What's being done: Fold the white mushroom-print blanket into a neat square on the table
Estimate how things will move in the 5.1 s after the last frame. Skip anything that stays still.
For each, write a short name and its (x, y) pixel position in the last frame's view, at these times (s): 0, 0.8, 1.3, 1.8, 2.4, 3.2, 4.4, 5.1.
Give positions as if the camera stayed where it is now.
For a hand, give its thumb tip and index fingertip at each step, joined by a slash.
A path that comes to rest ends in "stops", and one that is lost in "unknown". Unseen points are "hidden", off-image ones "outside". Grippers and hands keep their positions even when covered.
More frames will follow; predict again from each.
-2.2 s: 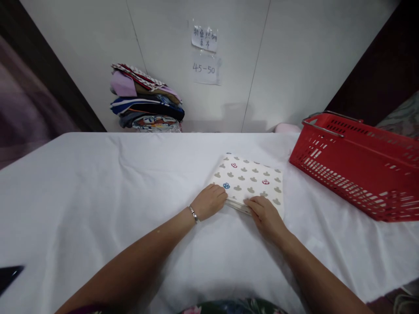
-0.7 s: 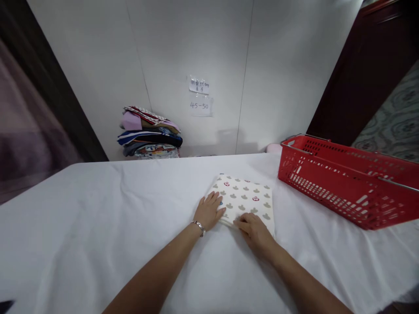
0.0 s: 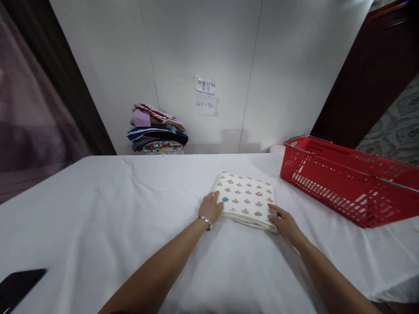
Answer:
left hand: (221, 204)/(218, 194) (235, 211)/(231, 197) (235, 212)/(231, 197) (233, 212)/(231, 198) (233, 195)/(227, 185) (225, 193)/(216, 185) (236, 220)/(238, 214) (235, 212)/(237, 217)
right hand: (271, 215)/(268, 205) (244, 218)/(242, 205) (215, 189)/(216, 182) (232, 190)/(233, 182) (238, 194)/(237, 185) (267, 205)/(273, 193) (261, 214)/(255, 208) (255, 215)/(250, 208)

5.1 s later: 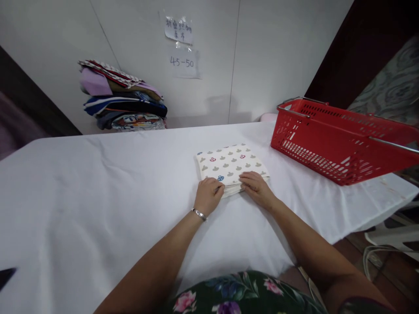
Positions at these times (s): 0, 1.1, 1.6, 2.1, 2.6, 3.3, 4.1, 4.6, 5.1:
left hand: (223, 186)/(225, 190) (226, 190)/(225, 191) (225, 187)/(224, 191) (228, 194)/(226, 191) (225, 189)/(224, 190) (224, 194)/(223, 197) stops
right hand: (243, 186)/(238, 180) (243, 187)/(237, 182) (242, 186)/(237, 181) (243, 186)/(238, 184) (242, 189)/(237, 181) (243, 189)/(237, 186) (271, 176)/(269, 169) (267, 173)/(264, 168) (268, 177)/(265, 172)

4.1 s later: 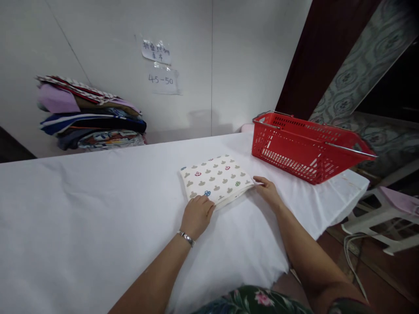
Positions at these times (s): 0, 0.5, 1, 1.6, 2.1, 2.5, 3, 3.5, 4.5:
white mushroom-print blanket: (215, 181) (216, 180) (216, 181) (214, 184) (216, 184) (211, 180) (187, 177) stops
left hand: (214, 205)/(214, 210) (214, 205)/(214, 210) (213, 207)/(213, 212) (212, 208)/(211, 214) (195, 191)/(185, 187) (188, 182)/(177, 175) (160, 184)/(150, 184) (157, 201)/(153, 199) (159, 200)/(163, 201)
right hand: (255, 183)/(253, 178) (252, 181)/(249, 176) (253, 185)/(250, 181) (222, 182)/(221, 173) (233, 171)/(238, 164) (224, 168)/(226, 162) (204, 169)/(211, 160) (170, 202)/(164, 203) (169, 206)/(162, 208)

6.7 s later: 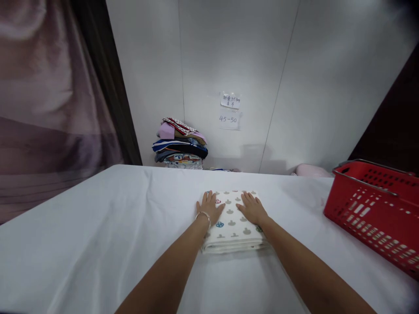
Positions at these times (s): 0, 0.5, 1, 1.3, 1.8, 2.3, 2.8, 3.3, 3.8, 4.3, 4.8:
white mushroom-print blanket: (232, 219) (234, 218) (240, 216) (240, 218) (252, 238) (249, 235) (249, 236) (248, 235) (246, 233) (245, 231) (246, 228)
left hand: (225, 202)/(217, 193) (224, 204)/(216, 194) (224, 204)/(216, 194) (223, 208)/(216, 197) (206, 231)/(209, 216) (203, 219)/(209, 212) (204, 221)/(210, 212) (202, 221)/(208, 212) (239, 239)/(242, 230) (251, 252)/(250, 239) (265, 280)/(263, 270)
right hand: (238, 205)/(242, 195) (233, 202)/(237, 192) (263, 212)/(264, 203) (272, 224)/(274, 212) (266, 245)/(261, 228) (248, 296)/(234, 265) (249, 296)/(234, 268) (244, 295)/(233, 268) (238, 303)/(233, 268) (293, 236)/(291, 227) (298, 236)/(295, 226)

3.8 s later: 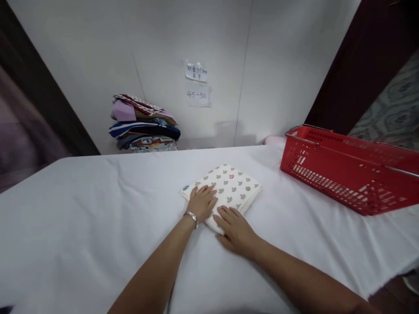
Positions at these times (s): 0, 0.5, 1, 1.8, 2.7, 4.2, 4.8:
left hand: (216, 199)/(219, 193) (226, 204)/(225, 197) (237, 219)/(235, 214) (239, 217)/(233, 213) (207, 214)/(209, 207) (213, 209)/(213, 210) (212, 212)/(211, 211)
right hand: (219, 238)/(213, 218) (256, 188)/(256, 182) (260, 187)/(258, 181) (255, 192)/(251, 187) (240, 208)/(235, 204) (239, 206)/(231, 206) (236, 208)/(230, 206)

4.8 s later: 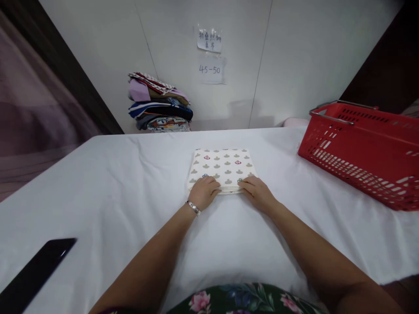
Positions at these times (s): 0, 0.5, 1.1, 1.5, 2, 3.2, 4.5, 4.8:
white mushroom-print blanket: (223, 170) (222, 171) (222, 172) (221, 172) (222, 172) (201, 179) (203, 179) (198, 180)
left hand: (220, 189)/(219, 189) (213, 189)/(217, 188) (199, 191)/(201, 190) (194, 191)/(196, 191) (193, 188)/(192, 191) (172, 166)/(166, 160) (208, 214)/(207, 215) (213, 202)/(211, 188)
right hand: (243, 188)/(237, 186) (248, 187)/(238, 185) (246, 191)/(239, 189) (245, 191)/(239, 190) (222, 200)/(217, 184) (237, 185)/(235, 172) (244, 176)/(233, 168) (227, 179)/(222, 167)

